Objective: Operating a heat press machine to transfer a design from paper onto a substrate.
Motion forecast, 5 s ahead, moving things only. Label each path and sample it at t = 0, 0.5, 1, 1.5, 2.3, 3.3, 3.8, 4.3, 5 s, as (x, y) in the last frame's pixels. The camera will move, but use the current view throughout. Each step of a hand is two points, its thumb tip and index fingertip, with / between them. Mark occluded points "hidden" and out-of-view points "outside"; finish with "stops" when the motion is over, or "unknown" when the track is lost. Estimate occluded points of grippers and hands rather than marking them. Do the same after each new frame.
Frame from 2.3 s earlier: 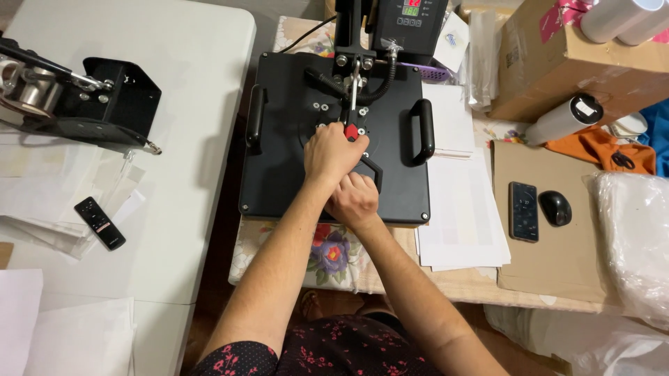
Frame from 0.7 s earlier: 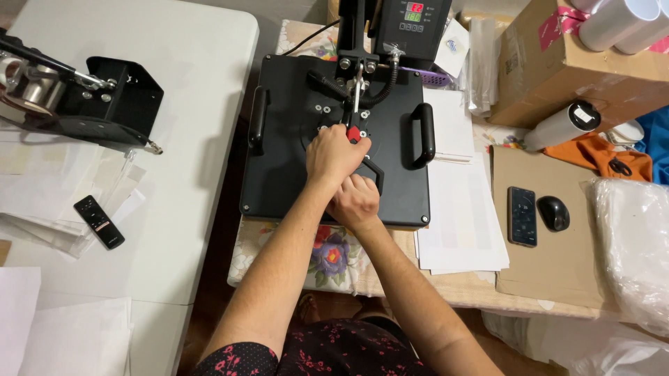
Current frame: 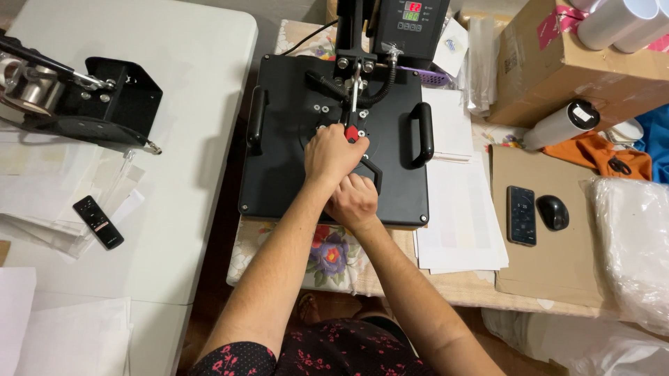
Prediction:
right hand: (329, 187)/(337, 191) (328, 188)/(337, 191) (327, 188)/(336, 191) (320, 196)/(337, 192) (323, 198)/(336, 193) (319, 201)/(336, 192) stops

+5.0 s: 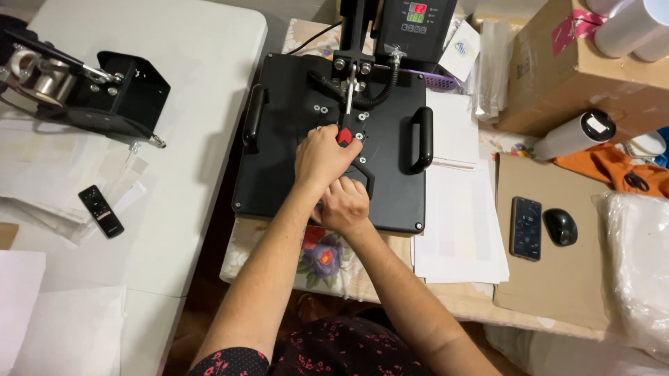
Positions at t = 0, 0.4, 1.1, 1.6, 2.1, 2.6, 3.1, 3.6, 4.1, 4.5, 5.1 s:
left hand: (358, 144)/(343, 151) (361, 143)/(341, 153) (353, 142)/(336, 153) (346, 123)/(331, 137) (266, 109)/(248, 95) (265, 109)/(255, 103) stops
right hand: (308, 202)/(327, 192) (315, 201)/(326, 197) (320, 194)/(325, 196) (317, 188)/(324, 186) (304, 193)/(320, 184) (304, 194)/(318, 186) (308, 197)/(318, 186) (311, 198)/(318, 185) (313, 198)/(318, 185) (320, 200)/(320, 186) (319, 200)/(319, 186)

